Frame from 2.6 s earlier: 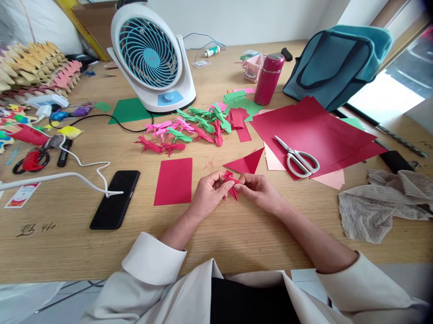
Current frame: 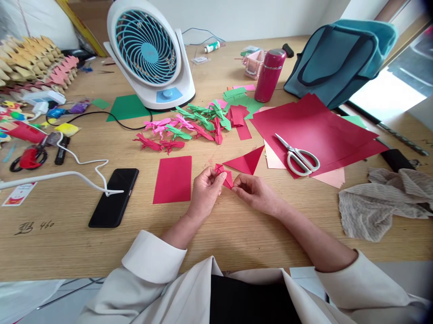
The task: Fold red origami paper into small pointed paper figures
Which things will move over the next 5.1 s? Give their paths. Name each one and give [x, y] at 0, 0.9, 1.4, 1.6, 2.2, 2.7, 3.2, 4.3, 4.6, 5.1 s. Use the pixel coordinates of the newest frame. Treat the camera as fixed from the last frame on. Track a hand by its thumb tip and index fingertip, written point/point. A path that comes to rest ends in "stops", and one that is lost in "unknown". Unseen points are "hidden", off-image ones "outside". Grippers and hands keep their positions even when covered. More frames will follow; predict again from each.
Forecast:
small folded red origami piece: [225, 176] [229, 179] [227, 178] [227, 179] [231, 181] [228, 180] [226, 179] [234, 180] [233, 181] [232, 184]
left hand: [227, 173]/[219, 181] [230, 177]/[226, 182] [229, 176]/[224, 181] [229, 175]/[225, 181] [233, 179]/[230, 183] [230, 176]/[227, 181] [229, 173]/[225, 176] [234, 177]/[232, 181] [231, 178]/[231, 181] [228, 181]/[227, 185]
right hand: [234, 190]/[237, 193] [231, 187]/[238, 192] [232, 192]/[237, 195] [231, 192]/[236, 195] [229, 194]/[235, 195] [230, 195]/[238, 198] [236, 182]/[238, 185] [236, 182]/[237, 181] [235, 182]/[237, 180] [239, 186]/[238, 184]

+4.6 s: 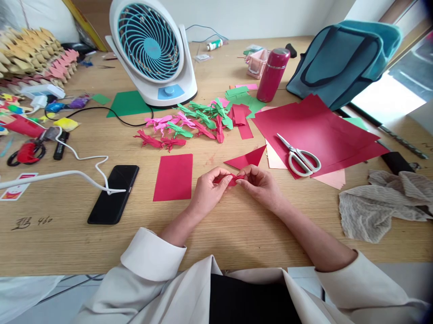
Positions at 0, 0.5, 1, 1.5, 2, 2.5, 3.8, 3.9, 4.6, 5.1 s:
small folded red origami piece: [234, 180] [233, 183] [230, 193] [231, 194] [232, 195] [231, 195] stops
left hand: [233, 176]/[232, 180] [229, 180]/[228, 184] [227, 188]/[231, 189] [226, 191]/[231, 194] [229, 192]/[228, 196] [226, 193]/[229, 197] [223, 201]/[233, 194] [223, 201]/[233, 195] [223, 203]/[233, 193] [224, 205]/[235, 195]
right hand: [237, 181]/[239, 179] [240, 185]/[239, 183] [238, 191]/[238, 193] [239, 190]/[238, 193] [240, 191]/[238, 195] [241, 192]/[237, 195] [244, 202]/[235, 200] [245, 204]/[235, 201] [247, 203]/[234, 196] [255, 199]/[246, 202]

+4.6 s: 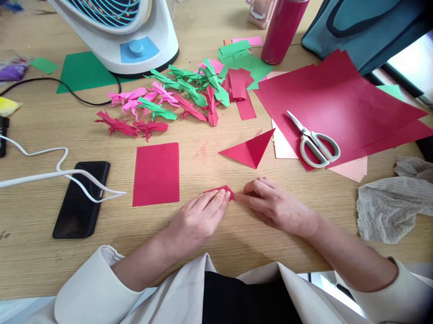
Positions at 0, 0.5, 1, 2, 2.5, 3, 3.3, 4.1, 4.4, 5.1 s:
small folded red origami piece: [225, 193] [225, 193] [226, 193] [234, 195] [235, 197] [234, 192] [237, 194] stops
left hand: [219, 208]/[231, 195] [220, 210]/[233, 196] [220, 208]/[239, 197] [227, 214]/[236, 196] [228, 216]/[235, 196] [224, 209]/[238, 195] [232, 198]/[234, 196] [231, 192]/[232, 195] stops
right hand: [249, 206]/[232, 198] [259, 201]/[247, 204] [261, 191]/[253, 198] [262, 189]/[254, 197] [260, 191]/[248, 196] [244, 199]/[242, 195] [244, 197]/[241, 195] [244, 193]/[244, 197] [243, 191]/[245, 197] [258, 200]/[240, 197]

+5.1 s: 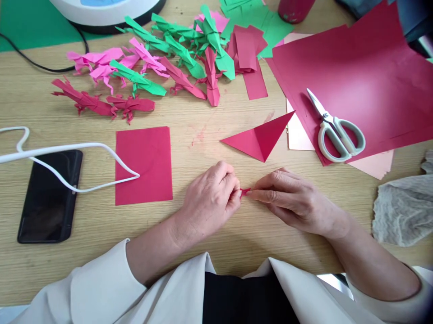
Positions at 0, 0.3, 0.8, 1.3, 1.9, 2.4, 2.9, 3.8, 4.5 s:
right hand: [266, 201]/[246, 197] [265, 201]/[244, 196] [264, 200]/[242, 193] [263, 201]/[241, 194] [262, 201]/[242, 196] [261, 202]/[241, 195] [259, 202]/[246, 199] [250, 198]/[244, 194] [248, 199]/[246, 192]

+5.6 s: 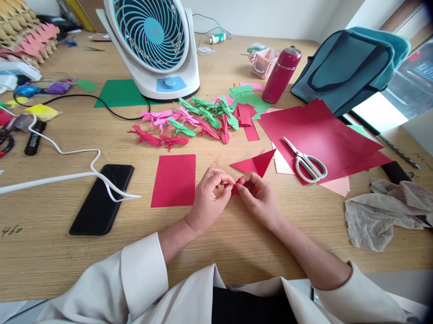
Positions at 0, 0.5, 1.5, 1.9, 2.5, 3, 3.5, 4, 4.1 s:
left hand: [229, 184]/[233, 186] [231, 184]/[232, 187] [230, 184]/[232, 186] [231, 184]/[233, 179] [232, 183]/[231, 177] [236, 186]/[231, 188] [234, 183]/[228, 189] [231, 181]/[226, 190] [232, 182]/[229, 186]
right hand: [236, 185]/[238, 186] [237, 186]/[239, 188] [239, 190]/[239, 192] [239, 186]/[238, 187] [231, 188]/[235, 193] [231, 190]/[235, 194] [231, 191]/[234, 194] [233, 191]/[236, 195] [234, 191]/[239, 196]

